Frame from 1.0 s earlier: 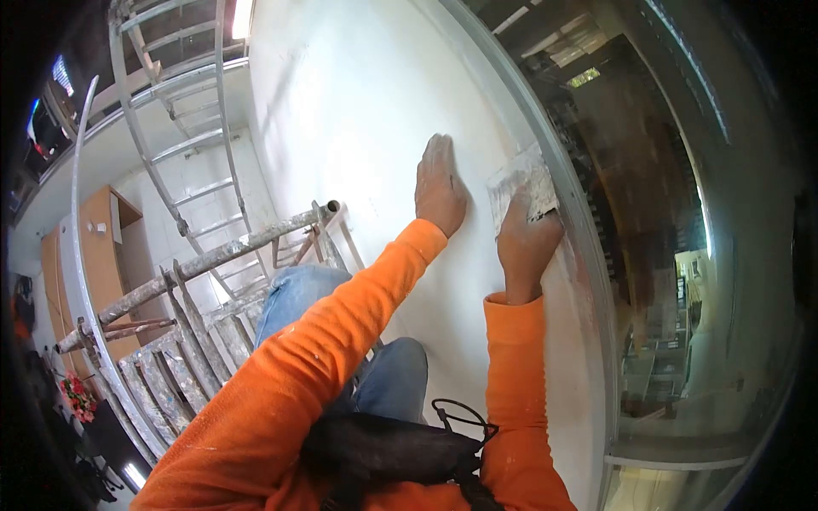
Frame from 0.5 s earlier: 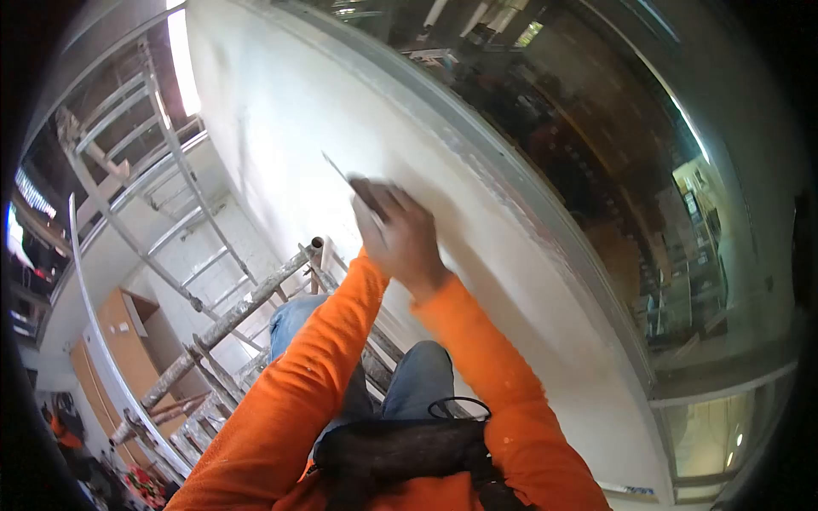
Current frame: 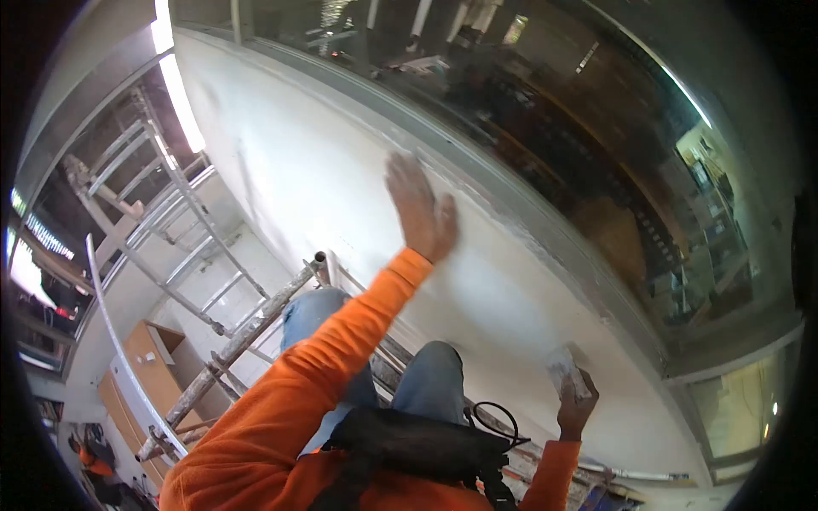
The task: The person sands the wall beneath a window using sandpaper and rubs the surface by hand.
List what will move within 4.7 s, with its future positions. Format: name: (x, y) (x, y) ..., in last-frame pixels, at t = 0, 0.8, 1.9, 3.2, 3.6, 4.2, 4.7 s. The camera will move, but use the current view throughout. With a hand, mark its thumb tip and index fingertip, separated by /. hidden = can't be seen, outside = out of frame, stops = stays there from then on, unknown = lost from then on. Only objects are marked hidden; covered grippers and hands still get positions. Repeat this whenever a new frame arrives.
dusty sandpaper sheet: (567, 372) hidden (554, 368) (545, 387) (579, 446) (655, 426) (634, 399)
left hand: (452, 197)/(410, 160) (476, 274)/(438, 212) (514, 316)/(548, 294) (584, 362)/(614, 363) (618, 408)/(642, 404) (570, 373)/(594, 371) (560, 354)/(573, 351)
right hand: (565, 377)/(569, 368) (477, 356)/(479, 336) (557, 379)/(564, 368) (548, 394)/(554, 385) (581, 453)/(581, 448) (649, 427)/(659, 427) (619, 390)/(643, 396)

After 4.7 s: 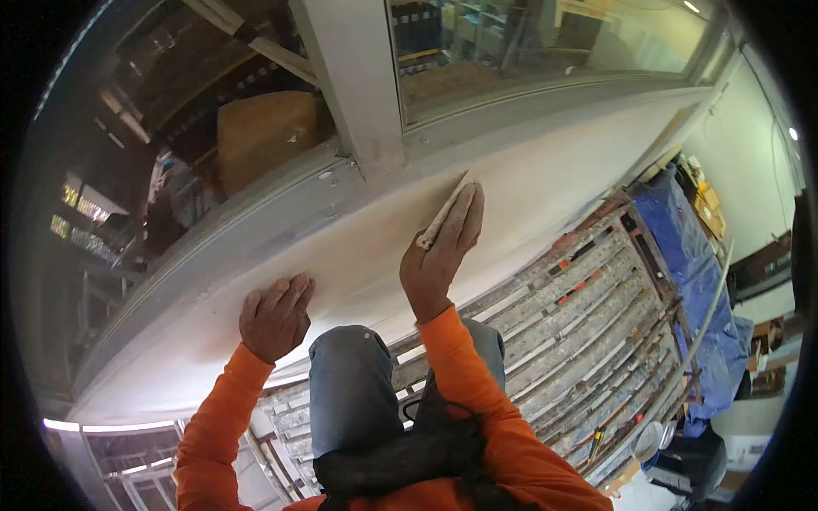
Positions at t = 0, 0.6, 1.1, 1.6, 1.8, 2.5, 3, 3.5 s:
dusty sandpaper sheet: (444, 211) (409, 233) (541, 164) (568, 150) (567, 155) (611, 234) hidden hidden
left hand: (297, 304)/(306, 281) (306, 327)/(315, 307) (300, 311)/(307, 289) (354, 298)/(342, 260) (398, 297)/(396, 251) (508, 175)/(500, 119) (551, 168)/(539, 107) (548, 161)/(552, 111)
right hand: (410, 232)/(448, 193) (406, 245)/(441, 206) (531, 174)/(566, 146) (564, 156)/(591, 135) (563, 162)/(591, 141) (618, 242)/(617, 237) (546, 398)/(541, 398) (543, 434)/(539, 433)

